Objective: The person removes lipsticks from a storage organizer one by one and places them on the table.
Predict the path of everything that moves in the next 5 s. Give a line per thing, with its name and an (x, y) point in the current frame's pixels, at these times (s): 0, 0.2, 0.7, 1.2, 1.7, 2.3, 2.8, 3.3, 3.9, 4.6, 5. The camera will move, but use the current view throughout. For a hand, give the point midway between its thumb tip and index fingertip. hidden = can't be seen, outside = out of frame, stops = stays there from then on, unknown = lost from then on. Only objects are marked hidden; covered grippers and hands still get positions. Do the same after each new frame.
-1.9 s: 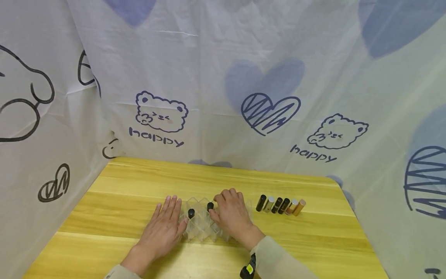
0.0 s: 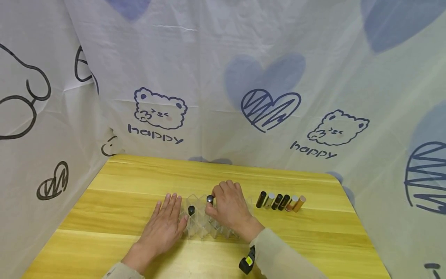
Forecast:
black lipstick tube: (210, 201) (210, 200) (211, 196) (223, 195) (236, 197) (258, 201) (275, 205) (295, 209) (310, 209) (308, 206) (308, 204)
right hand: (212, 197) (212, 196) (214, 193) (224, 193) (236, 194) (256, 197) (273, 202) (293, 206) (307, 205) (307, 201) (306, 199)

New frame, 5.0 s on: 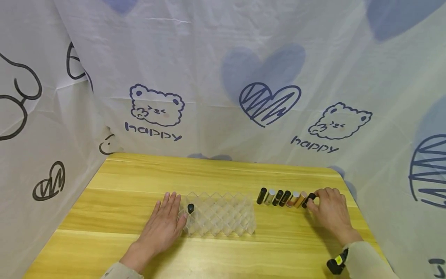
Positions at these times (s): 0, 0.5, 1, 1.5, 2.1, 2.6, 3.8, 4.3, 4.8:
right hand: (307, 195) (307, 194) (307, 193) (296, 187) (265, 184) (235, 189) (192, 203) stops

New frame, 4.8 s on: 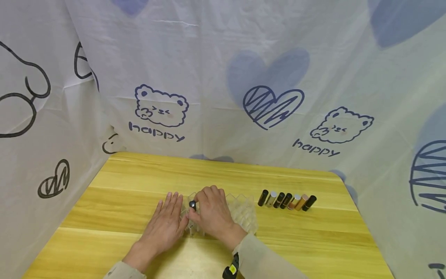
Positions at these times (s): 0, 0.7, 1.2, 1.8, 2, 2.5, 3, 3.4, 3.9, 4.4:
black lipstick tube with glossy cap: (192, 205) (194, 203) (206, 201) (223, 200) (231, 200) (249, 198) (273, 200) (293, 203) (313, 206) (319, 206)
right hand: (194, 201) (196, 199) (207, 197) (223, 196) (230, 197) (248, 195) (271, 197) (290, 201) (310, 202) (315, 201)

